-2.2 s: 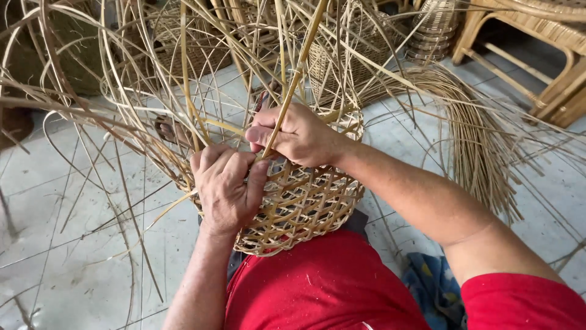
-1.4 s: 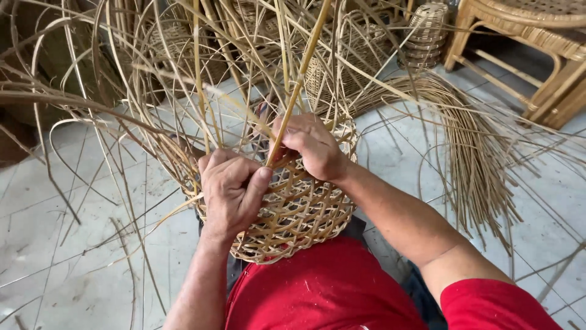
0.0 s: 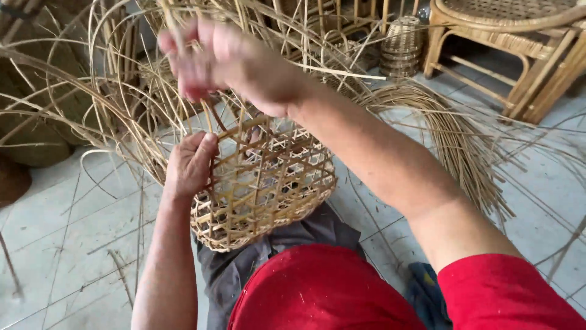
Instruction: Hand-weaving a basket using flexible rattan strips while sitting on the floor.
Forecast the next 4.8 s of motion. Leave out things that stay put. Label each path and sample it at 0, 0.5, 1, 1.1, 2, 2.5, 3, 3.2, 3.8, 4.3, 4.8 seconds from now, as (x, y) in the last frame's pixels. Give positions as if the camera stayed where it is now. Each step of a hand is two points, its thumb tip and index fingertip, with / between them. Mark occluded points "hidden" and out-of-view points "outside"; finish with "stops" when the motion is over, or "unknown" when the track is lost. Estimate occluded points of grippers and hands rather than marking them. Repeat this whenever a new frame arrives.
partly woven rattan basket: (261, 179) (243, 171) (247, 179) (244, 183) (243, 195) (245, 197) (243, 194) (244, 197) (230, 204) (234, 203) (227, 206)
long rattan weaving strip: (183, 50) (173, 80) (164, 106) (104, 74) (157, 136) (171, 138) (168, 124) (175, 123) (191, 104) (184, 122) (183, 127)
left hand: (210, 138)/(215, 159) (180, 131)/(189, 153) (207, 140)/(209, 161) (211, 142)/(211, 162) (225, 158)/(220, 174) (222, 162)/(223, 179) (224, 164)/(231, 166) (225, 165)/(232, 168) (218, 155)/(214, 169) (224, 155)/(218, 170) (236, 190)/(210, 149)

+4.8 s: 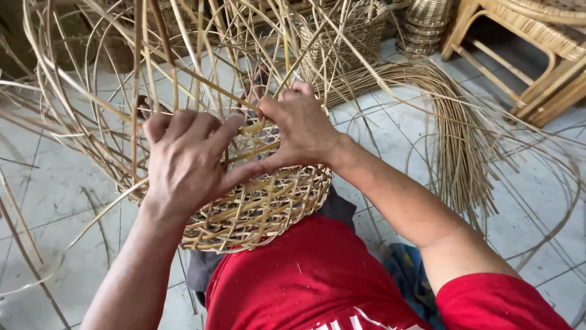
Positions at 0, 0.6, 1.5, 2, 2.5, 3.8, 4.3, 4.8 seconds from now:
partly woven rattan basket: (249, 183) (240, 181) (236, 180) (236, 173) (232, 173) (223, 173) (228, 170) (241, 163)
long rattan weaving strip: (209, 84) (213, 77) (228, 62) hidden hidden hidden hidden hidden
left hand: (265, 169)/(238, 116) (269, 180)/(242, 124) (256, 164)/(204, 110) (219, 135)/(219, 113) (217, 93)/(206, 102) unknown
right hand: (251, 174)/(267, 121) (264, 170)/(276, 96) (251, 205)/(229, 108) (249, 160)/(243, 98) (239, 166)/(242, 115) (233, 161)/(235, 108) (229, 162)/(235, 107) (235, 155)/(233, 104)

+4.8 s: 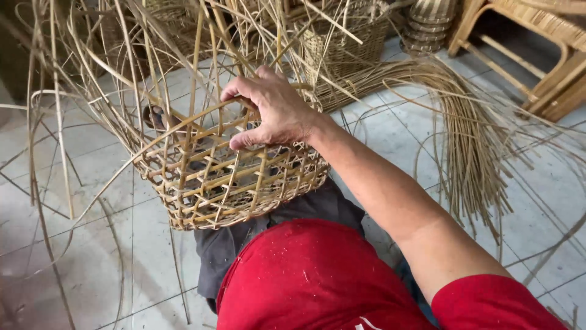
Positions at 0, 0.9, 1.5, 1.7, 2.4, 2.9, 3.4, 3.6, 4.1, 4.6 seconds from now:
partly woven rattan basket: (236, 160) (236, 175) (231, 179) (228, 180) (226, 175) (227, 174) (231, 171) (229, 172) (229, 173) (237, 175)
long rattan weaving strip: hidden hidden hidden hidden (88, 186) (181, 89) (188, 71) (185, 74) (169, 98) (132, 145)
right hand: (230, 152)/(226, 101) (241, 152)/(235, 131) (236, 200)/(235, 134) (232, 196)/(238, 140) (225, 128)/(239, 140) (225, 114)/(240, 134) (222, 107)/(234, 130) (218, 108)/(231, 129) (223, 112)/(230, 125) (212, 119)/(233, 131)

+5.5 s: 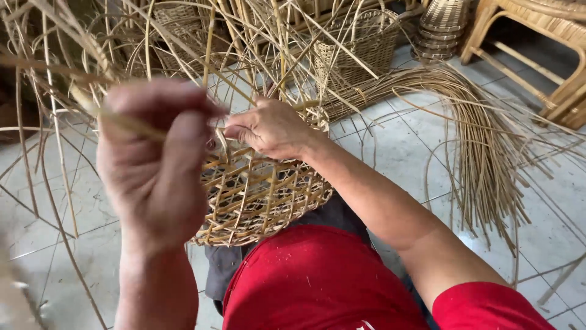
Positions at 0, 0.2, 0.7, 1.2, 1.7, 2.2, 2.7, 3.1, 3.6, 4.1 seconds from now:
partly woven rattan basket: (252, 182) (255, 182) (235, 171) (239, 173) (245, 171) (250, 167) (243, 166) (238, 175) (235, 166) (231, 174)
long rattan weaving strip: (146, 130) (227, 143) (289, 111) (293, 127) (365, 180) (275, 194) (280, 213) (277, 160) (241, 190) (313, 142)
left hand: (194, 112)/(194, 96) (269, 6)/(282, 1) (409, 51)/(405, 37) (409, 172)/(406, 169) (303, 214)/(306, 180) (199, 137)/(224, 113) (171, 136)/(194, 139) (352, 198)/(374, 215) (206, 158)/(229, 148) (312, 163)/(331, 174)
right hand: (232, 131)/(241, 137) (232, 131)/(242, 135) (235, 119)/(237, 136) (230, 122)/(246, 142) (239, 113)/(244, 131) (239, 111)/(236, 117) (222, 114)/(226, 120) (231, 114)/(232, 126) (229, 109)/(245, 122) (225, 105)/(245, 126)

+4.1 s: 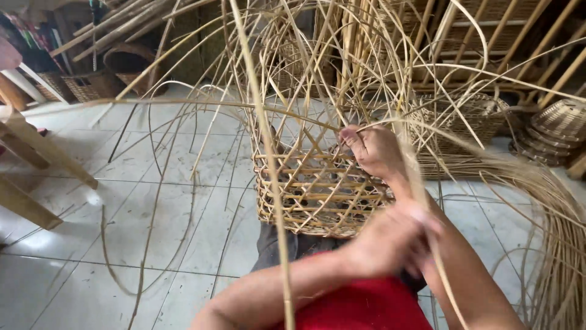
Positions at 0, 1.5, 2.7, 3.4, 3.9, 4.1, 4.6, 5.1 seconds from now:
partly woven rattan basket: (322, 185) (329, 190) (328, 187) (330, 194) (334, 199) (338, 198) (338, 204) (336, 196)
long rattan weaving strip: (417, 188) (440, 102) (428, 88) (411, 83) (451, 110) (449, 113) (427, 133) (417, 102)
left hand: (415, 207)/(428, 224) (356, 181)/(349, 142) (365, 171)/(345, 153) (359, 162)/(344, 163) (366, 163)/(357, 165) (366, 164)/(354, 164) (360, 169)/(345, 171) (355, 158)/(341, 166)
right hand: (345, 127)/(350, 150) (374, 128)/(360, 147) (367, 129)/(358, 137) (357, 128)/(354, 153) (398, 130)/(373, 144) (394, 135)/(369, 141) (351, 144)/(351, 151) (355, 143)/(346, 147)

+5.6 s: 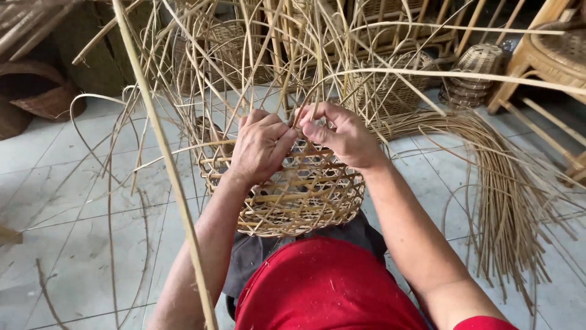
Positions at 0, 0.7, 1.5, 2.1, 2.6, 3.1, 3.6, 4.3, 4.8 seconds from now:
partly woven rattan basket: (288, 182) (284, 163) (283, 155) (279, 155) (292, 168) (286, 175) (286, 178) (282, 173) (291, 179)
long rattan weaving strip: (343, 73) (348, 55) (370, 116) (335, 68) (317, 44) (290, 74) (294, 89) (344, 66) (281, 75)
left hand: (296, 131)/(284, 145) (299, 107)/(291, 127) (284, 99)/(284, 116) (276, 96)/(272, 115) (307, 122)/(294, 131) (292, 126)/(286, 140) (297, 127)/(285, 143) (292, 120)/(292, 121) (311, 158)/(295, 123)
right hand: (309, 126)/(306, 131) (375, 52)/(341, 59) (551, 67)/(467, 64) unknown

